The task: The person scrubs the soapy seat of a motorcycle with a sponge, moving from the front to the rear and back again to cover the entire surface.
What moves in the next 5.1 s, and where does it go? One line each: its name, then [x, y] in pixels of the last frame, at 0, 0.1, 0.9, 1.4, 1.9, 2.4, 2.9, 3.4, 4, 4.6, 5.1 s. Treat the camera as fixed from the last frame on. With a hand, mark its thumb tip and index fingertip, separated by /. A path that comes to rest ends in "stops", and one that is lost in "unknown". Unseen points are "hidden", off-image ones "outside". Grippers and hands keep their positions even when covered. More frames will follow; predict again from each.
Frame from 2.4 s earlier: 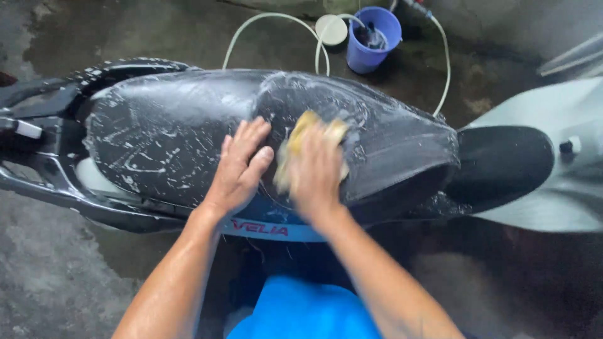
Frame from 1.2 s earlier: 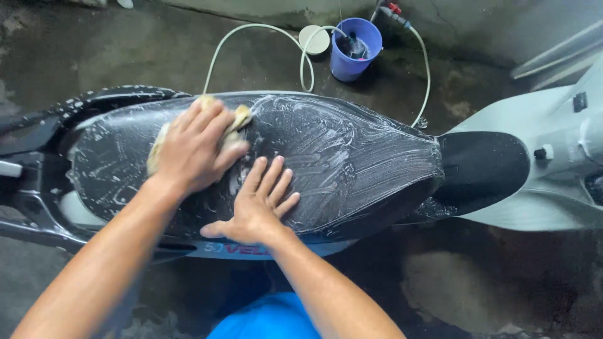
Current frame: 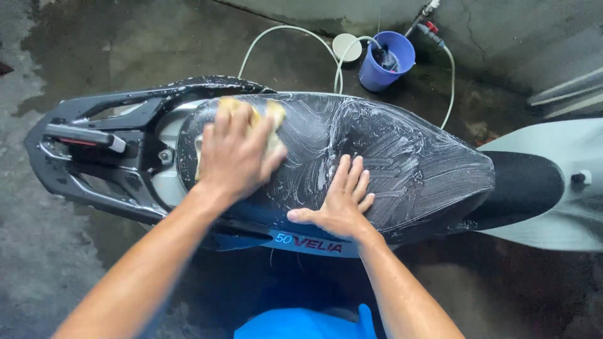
yellow sponge cloth: [241, 138] [237, 136] [216, 162] [212, 126] [235, 158] [280, 115] [310, 104] [288, 110] [229, 125] [229, 158] [220, 203]
left hand: [282, 149]/[270, 121] [275, 147]/[265, 118] [256, 170]/[230, 146] [251, 130]/[233, 97] [278, 163]/[260, 140] [319, 119]/[315, 97] [350, 105]/[335, 95] [323, 110]/[314, 92] [268, 136]/[260, 109] [266, 167]/[251, 142] [250, 218]/[245, 186]
right hand: [284, 219]/[348, 156] [285, 218]/[349, 157] [287, 217]/[349, 154] [287, 216]/[349, 153] [319, 167]/[350, 151] [320, 165]/[347, 153] [291, 189]/[347, 154] [291, 191]/[348, 152] [292, 190]/[350, 152] [321, 164]/[352, 149] [318, 168]/[351, 151]

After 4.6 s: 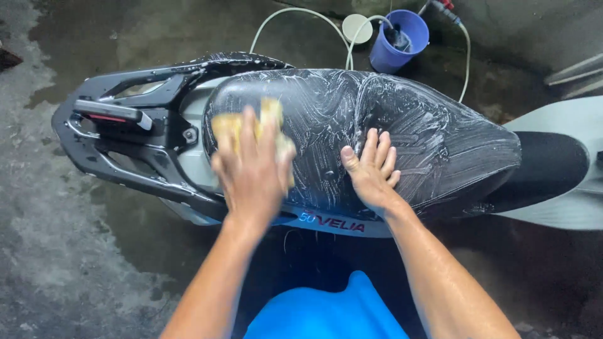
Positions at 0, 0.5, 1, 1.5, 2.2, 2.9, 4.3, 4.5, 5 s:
yellow sponge cloth: [253, 139] [247, 184] [321, 119] [327, 85] [370, 87] [437, 111] [505, 144] [511, 143] [503, 153]
left hand: [290, 149]/[274, 123] [277, 200]/[271, 167] [295, 107]/[302, 75] [367, 157]/[310, 104] [371, 161]/[314, 97] [368, 159]/[322, 88] [402, 178]/[403, 121] stops
right hand: [345, 144]/[373, 130] [342, 148]/[373, 132] [326, 166]/[360, 98] [318, 88]/[320, 62] [368, 76]/[373, 70] [441, 101]/[439, 90] [517, 131]/[517, 124] [519, 134]/[512, 130] [504, 149]/[514, 127]

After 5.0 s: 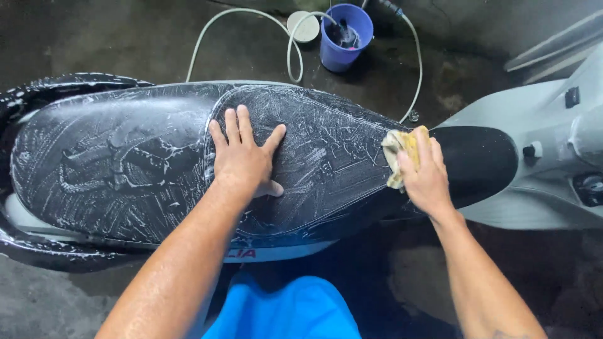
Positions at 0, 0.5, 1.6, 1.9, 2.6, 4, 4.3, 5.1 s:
yellow sponge cloth: [403, 156] [401, 194] [425, 164] [425, 147] [397, 136] [297, 102] [268, 97] [149, 108]
left hand: [281, 195]/[279, 128] [286, 191]/[277, 125] [285, 192]/[277, 126] [286, 190]/[277, 125] [286, 193]/[280, 126] [295, 189]/[281, 123] [295, 186]/[280, 122] [284, 180]/[274, 137]
right hand: [400, 152]/[414, 127] [407, 195]/[403, 196] [430, 152]/[432, 150] [430, 138]/[432, 136] [387, 125]/[387, 113] [295, 91]/[294, 80] [259, 82]/[259, 77] [141, 95]/[142, 91]

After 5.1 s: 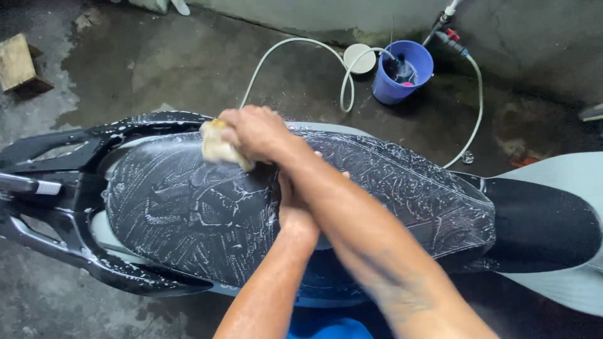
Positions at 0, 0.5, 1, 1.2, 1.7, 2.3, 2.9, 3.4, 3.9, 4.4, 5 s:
yellow sponge cloth: [224, 143] [348, 133] [398, 156] [395, 168] [446, 176] [471, 193] [478, 208] [479, 224] [438, 272] [462, 253] [454, 251]
left hand: [344, 232]/[337, 184] [356, 242]/[347, 171] [354, 245]/[344, 170] [355, 245]/[346, 171] [355, 245]/[346, 171] [355, 244]/[346, 172] [419, 264]/[408, 201] [429, 250]/[419, 206] stops
right hand: [220, 132]/[220, 126] [347, 124]/[343, 113] [401, 148]/[398, 135] [391, 166]/[385, 146] [451, 168]/[446, 157] [478, 177]/[485, 176] [493, 200]/[502, 194] [495, 214]/[499, 209] [438, 268]/[430, 270] [475, 259]/[477, 257] [471, 250]/[486, 250]

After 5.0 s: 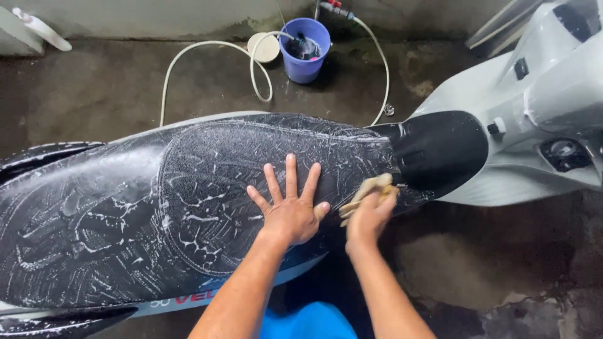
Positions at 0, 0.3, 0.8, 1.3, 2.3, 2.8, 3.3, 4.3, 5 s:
yellow sponge cloth: [367, 196] [345, 216] [326, 247] [259, 268] [237, 238] [281, 176] [298, 190] [379, 156] [342, 134]
left hand: [328, 203]/[315, 167] [293, 218]/[301, 179] [238, 220]/[219, 178] [192, 215]/[146, 176] [203, 236]/[150, 186] [204, 242]/[151, 184] [213, 242]/[159, 189] [235, 255]/[189, 191] [263, 244]/[220, 178]
right hand: [377, 190]/[393, 185] [352, 216]/[370, 210] [311, 250]/[333, 240] [256, 289]/[248, 273] [239, 245]/[226, 225] [275, 185]/[268, 163] [276, 208]/[282, 187] [375, 140]/[390, 144] [329, 126]/[343, 120]

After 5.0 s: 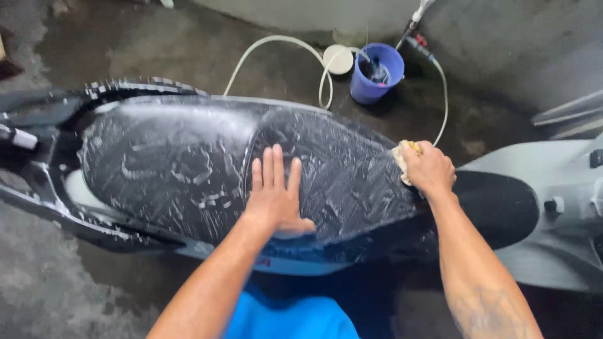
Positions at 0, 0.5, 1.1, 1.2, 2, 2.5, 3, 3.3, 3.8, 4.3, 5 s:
yellow sponge cloth: [408, 160] [354, 147] [341, 140] [330, 142] [270, 116] [251, 119] [247, 108] [246, 103] [198, 116] [181, 93] [400, 152]
left hand: [315, 231]/[296, 160] [327, 229]/[306, 162] [285, 193]/[262, 131] [277, 203]/[249, 138] [275, 211]/[243, 141] [277, 209]/[248, 143] [274, 206]/[248, 142] [254, 190]/[227, 145] [216, 198]/[148, 134] [215, 200]/[147, 134] [213, 197]/[142, 130]
right hand: [401, 149]/[412, 148] [334, 150]/[347, 140] [322, 133]/[336, 125] [310, 146]/[322, 137] [251, 101]/[267, 88] [231, 105]/[246, 108] [234, 93]/[249, 100] [236, 88]/[251, 95] [167, 111]/[178, 94] [156, 76]/[177, 88] [395, 140]/[406, 134]

